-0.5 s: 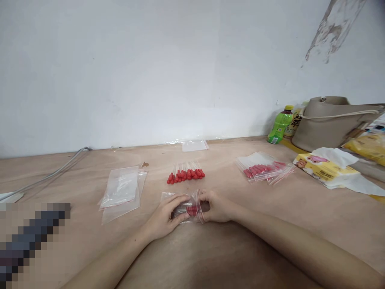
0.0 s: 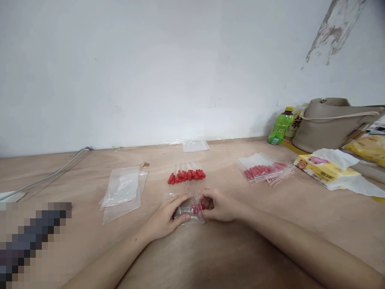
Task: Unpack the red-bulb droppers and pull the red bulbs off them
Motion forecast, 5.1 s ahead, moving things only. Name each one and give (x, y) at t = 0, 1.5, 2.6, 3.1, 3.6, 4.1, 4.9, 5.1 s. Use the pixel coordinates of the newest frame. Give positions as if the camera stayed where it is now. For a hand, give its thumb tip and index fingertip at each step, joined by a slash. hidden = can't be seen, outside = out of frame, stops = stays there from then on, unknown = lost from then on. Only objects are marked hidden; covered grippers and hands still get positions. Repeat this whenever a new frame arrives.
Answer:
clear zip bag: (183, 208) (180, 209) (173, 219) (120, 194) (121, 189) stops
clear zip bag: (254, 168) (254, 168) (254, 168) (254, 166) (254, 167) (197, 193) (192, 205) (193, 205)
bunch of red-bulb droppers: (195, 209) (176, 174) hidden hidden hidden hidden hidden hidden
left hand: (188, 216)/(192, 196) (192, 237)/(206, 220) (174, 205)/(168, 204) (117, 185)/(112, 175) (136, 192)/(135, 184) (153, 194)/(157, 180) (200, 211)/(205, 192) (202, 211)/(205, 190)
right hand: (203, 216)/(199, 210) (172, 175)/(172, 176) (224, 174)/(224, 174) (251, 169)/(253, 165) (254, 169)/(253, 163) (212, 195)/(199, 190) (210, 193)/(215, 202) (206, 193)/(211, 201)

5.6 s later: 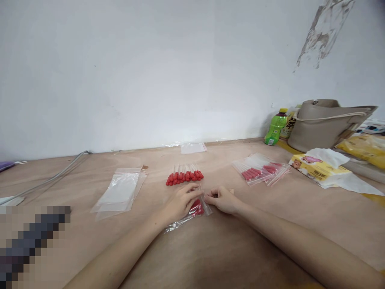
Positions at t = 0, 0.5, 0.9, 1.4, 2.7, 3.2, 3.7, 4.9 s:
bunch of red-bulb droppers: hidden hidden hidden hidden (194, 197) (206, 191) (229, 177) (206, 172)
left hand: (196, 198)/(205, 192) (200, 196)/(205, 199) (199, 198)/(202, 201) (201, 199)/(200, 202) (188, 213)/(190, 188) (187, 213)/(191, 191) stops
right hand: (204, 198)/(208, 205) (204, 198)/(206, 203) (208, 202)/(208, 206) (207, 198)/(208, 203) (196, 201)/(195, 195) (207, 193)/(205, 191) (233, 174)/(229, 172) (209, 179)/(208, 171)

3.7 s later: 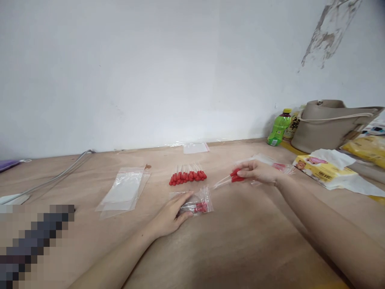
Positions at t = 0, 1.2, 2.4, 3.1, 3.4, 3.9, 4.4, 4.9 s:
clear zip bag: (191, 202) (192, 202) (192, 205) (193, 209) (192, 210) (189, 212) (187, 215) (184, 220)
bunch of red-bulb droppers: (233, 177) (209, 172) (209, 173) (209, 173) hidden hidden hidden hidden
bunch of red-bulb droppers: (198, 207) (198, 207) (213, 194) (225, 163) (213, 169) (215, 171) stops
left hand: (190, 213)/(194, 193) (190, 213)/(194, 194) (192, 221)/(195, 198) (198, 223)/(208, 207) unknown
right hand: (237, 174)/(233, 172) (212, 179)/(211, 171) (214, 193)/(215, 190) (227, 167)/(223, 162) (217, 174)/(211, 169) (213, 180)/(213, 166) (214, 183)/(214, 169) (234, 167)/(238, 164)

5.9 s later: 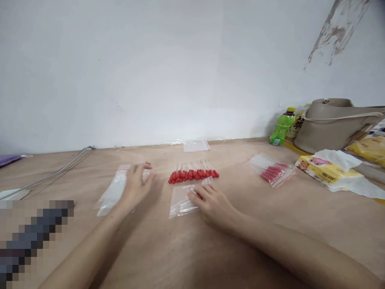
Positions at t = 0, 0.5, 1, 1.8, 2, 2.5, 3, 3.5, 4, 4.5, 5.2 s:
clear zip bag: (189, 199) (192, 206) (192, 203) (189, 206) (189, 206) (188, 203) (191, 204) (193, 207) (195, 204) (196, 203) (195, 200)
bunch of red-bulb droppers: hidden hidden hidden hidden hidden hidden hidden hidden (199, 197) (205, 193) (237, 156)
left hand: (154, 175)/(151, 171) (192, 208)/(197, 195) (200, 205)/(208, 196) (201, 198)/(208, 200) (201, 199)/(206, 202) (204, 202)/(206, 204) (201, 198)/(200, 203) (199, 198)/(206, 198) (195, 214)/(196, 189) stops
right hand: (201, 199)/(190, 192) (214, 186)/(215, 190) (213, 197)/(211, 198) (210, 202)/(212, 204) (210, 202)/(211, 204) (210, 202)/(211, 206) (210, 202)/(209, 206) (206, 196)/(205, 201) (203, 202)/(202, 196) (204, 194)/(204, 192) (243, 160)/(240, 156)

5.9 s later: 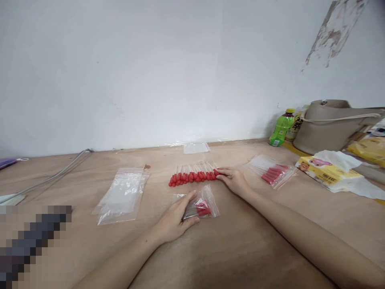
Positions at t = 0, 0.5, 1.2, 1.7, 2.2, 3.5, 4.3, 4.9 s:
clear zip bag: (197, 203) (197, 203) (197, 204) (196, 208) (199, 209) (186, 220) (185, 221) (182, 219)
bunch of red-bulb droppers: (200, 209) (200, 209) (200, 209) (202, 212) (215, 202) (209, 165) hidden hidden
left hand: (197, 218)/(196, 192) (197, 218)/(198, 193) (197, 217)/(198, 193) (198, 219)/(201, 197) (198, 220)/(200, 196) (197, 222)/(206, 208) (193, 209)/(193, 192) (181, 199)/(178, 201)
right hand: (218, 175)/(215, 172) (217, 180)/(218, 169) (220, 179)/(220, 177) (209, 223)/(204, 209) (214, 212)/(213, 202) (214, 170)/(207, 168) (210, 229)/(200, 217) (259, 173)/(259, 168)

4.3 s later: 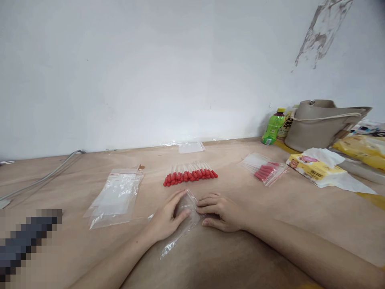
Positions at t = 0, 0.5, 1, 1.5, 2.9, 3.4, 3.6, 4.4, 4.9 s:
clear zip bag: (179, 221) (176, 218) (148, 211) (114, 202) stops
clear zip bag of red-bulb droppers: (262, 170) (258, 169) (259, 168) (191, 206) (180, 212) stops
left hand: (188, 208)/(188, 191) (176, 199)/(172, 201) unknown
right hand: (204, 227)/(195, 216) (252, 171)/(252, 166) (255, 170)/(253, 168) (203, 213)/(194, 211) (203, 202)/(204, 207) (201, 204)/(202, 208) (201, 204)/(203, 208) (200, 204)/(204, 207) (200, 203)/(199, 207)

